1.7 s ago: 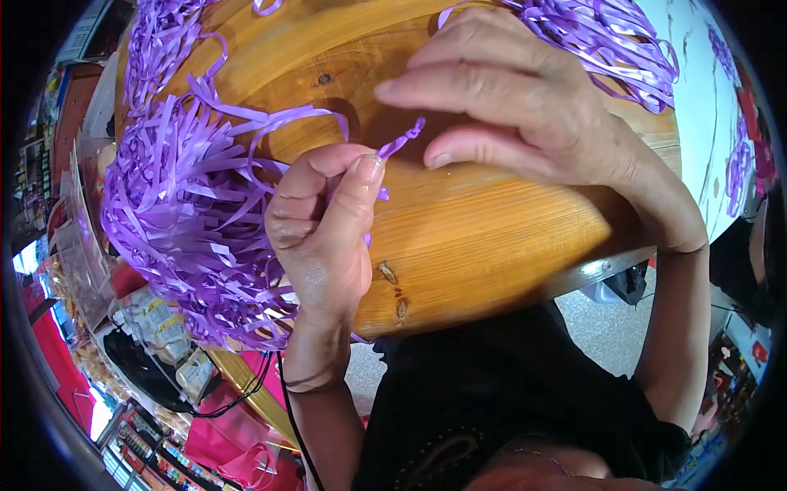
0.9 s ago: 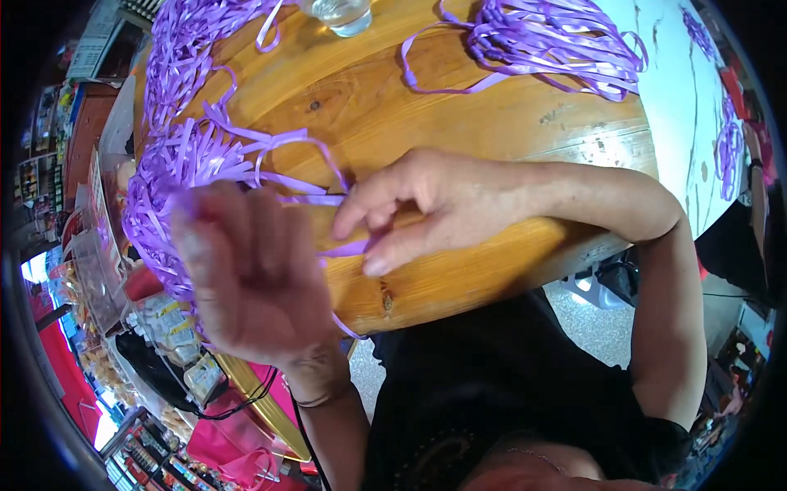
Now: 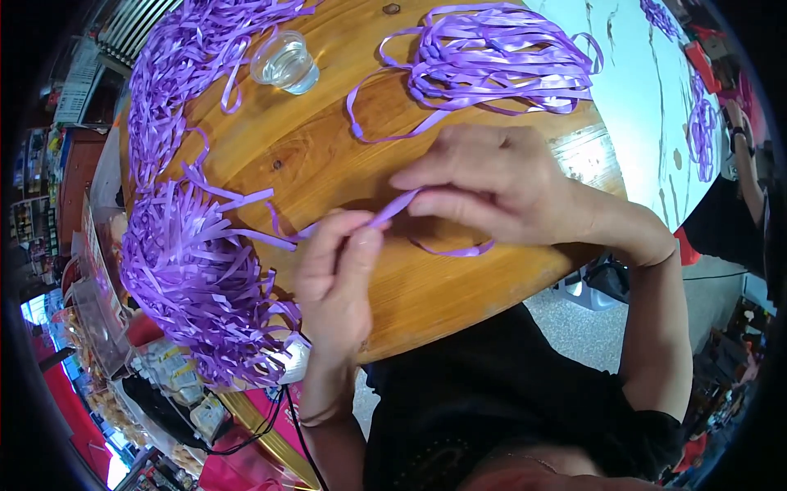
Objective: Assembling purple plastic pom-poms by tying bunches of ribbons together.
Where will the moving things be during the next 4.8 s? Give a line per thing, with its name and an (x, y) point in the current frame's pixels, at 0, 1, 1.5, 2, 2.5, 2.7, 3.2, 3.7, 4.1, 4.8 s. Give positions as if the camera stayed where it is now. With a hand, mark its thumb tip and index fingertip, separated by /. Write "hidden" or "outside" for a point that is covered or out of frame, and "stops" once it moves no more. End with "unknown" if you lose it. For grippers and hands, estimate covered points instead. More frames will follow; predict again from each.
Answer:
single purple ribbon strip: (396, 206) (394, 174) (402, 236) (390, 203) (392, 198) (409, 204) (387, 167) (393, 169) (399, 173) (381, 277)
left hand: (375, 240)/(376, 221) (367, 206)/(363, 191) (393, 203)/(401, 176) (378, 213)/(385, 205) (385, 213)/(379, 203) (389, 204)/(384, 191) (383, 191)/(376, 174) (402, 186)/(391, 180) (402, 188)/(396, 183) (384, 195)/(382, 186)
right hand: (425, 200)/(405, 170) (456, 146)/(435, 132) (424, 173)/(406, 160) (428, 201)/(389, 176) (428, 191)/(420, 176) (426, 212)/(412, 207) (410, 178)/(379, 166) (422, 178)/(401, 166) (418, 181)/(410, 158) (407, 183)/(394, 179)

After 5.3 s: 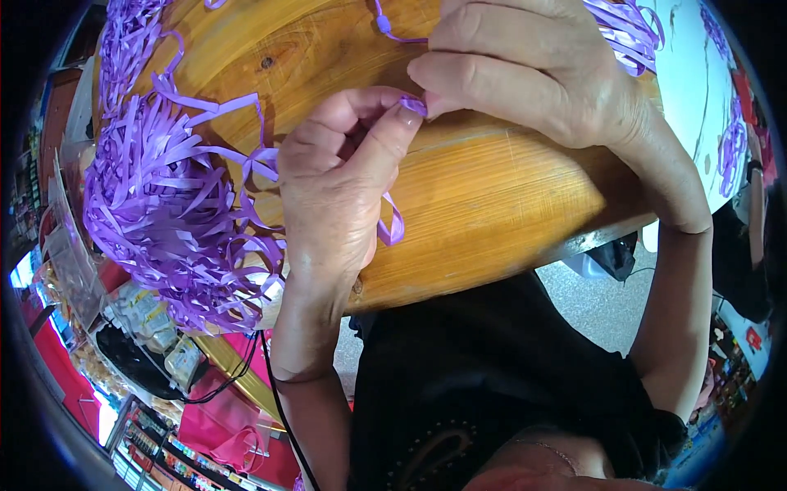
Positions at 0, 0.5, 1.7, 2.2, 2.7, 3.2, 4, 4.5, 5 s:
single purple ribbon strip: (393, 223) (403, 211) (394, 216) (394, 217) (391, 218) (395, 216) (391, 217) (424, 114) (469, 41)
left hand: (416, 107)/(411, 103) (399, 101)/(395, 96) (382, 117)/(383, 97) (400, 126)/(395, 92) (394, 122)/(395, 102) (406, 124)/(403, 103) (394, 124)/(393, 108) (411, 124)/(405, 118) (365, 151)/(361, 131)
right hand: (458, 59)/(436, 45) (436, 109)/(443, 97) (426, 90)/(423, 85) (440, 92)/(444, 84) (458, 79)/(439, 29) (441, 92)/(432, 81) (447, 53)/(425, 37) (468, 93)/(439, 81) outside

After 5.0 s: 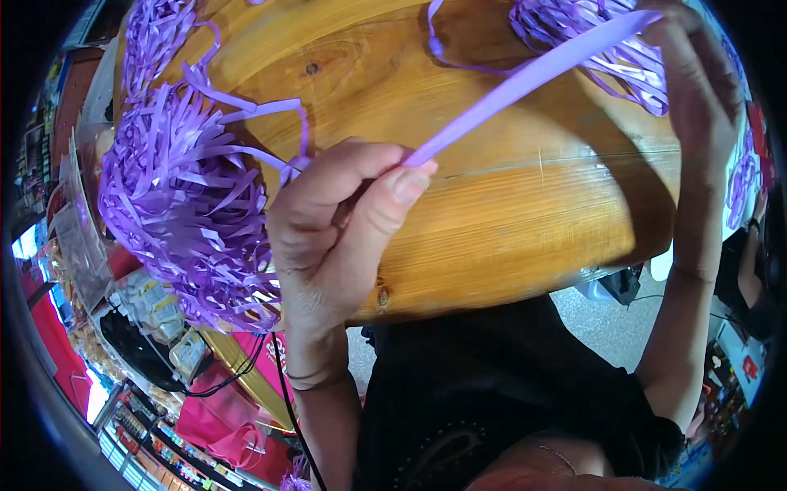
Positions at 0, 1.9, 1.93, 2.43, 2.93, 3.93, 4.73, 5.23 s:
single purple ribbon strip: (516, 86) (468, 134) (468, 135) (459, 126) (415, 134) (401, 221) (400, 207) (407, 216)
left hand: (413, 179)/(410, 159) (177, 270)/(178, 256) (172, 272)/(174, 258) (143, 291)/(148, 277) (151, 231)/(171, 229) (365, 212)/(353, 185) (415, 220)/(389, 197) (402, 221)/(384, 201)
right hand: (672, 25)/(656, 19) (730, 125)/(726, 102) (730, 123)/(725, 100) (728, 114)/(724, 93) unknown

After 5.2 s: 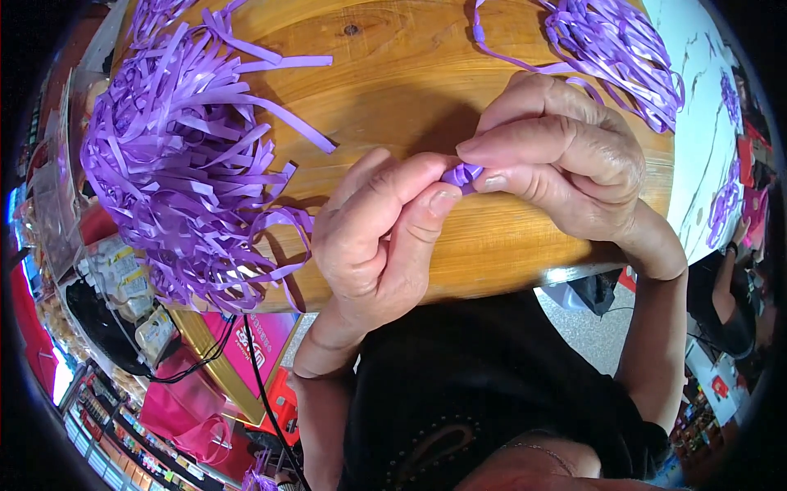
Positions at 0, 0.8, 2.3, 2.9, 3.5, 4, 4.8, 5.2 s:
left hand: (450, 183)/(440, 157) (448, 186)/(439, 161) (450, 197)/(436, 173) (457, 196)/(442, 172) (449, 185)/(434, 170) (446, 188)/(432, 173) (454, 190)/(444, 174) (456, 188)/(448, 173)
right hand: (490, 189)/(475, 149) (491, 188)/(477, 149) (480, 223)/(447, 135) (488, 205)/(476, 158) (485, 211)/(471, 147) (482, 212)/(460, 160) (494, 200)/(485, 158) (488, 192)/(489, 154)

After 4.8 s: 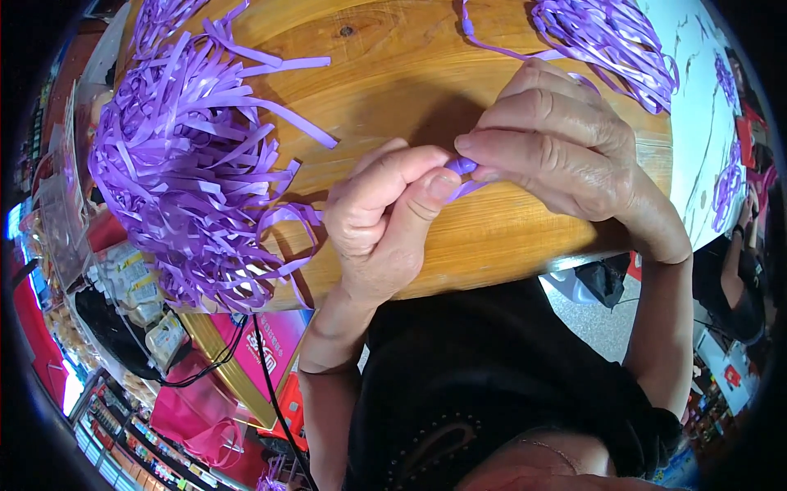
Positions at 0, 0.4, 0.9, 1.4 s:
right hand: (492, 183)/(478, 140) (486, 176)/(481, 137) (481, 185)/(483, 154) (475, 166)/(482, 169)

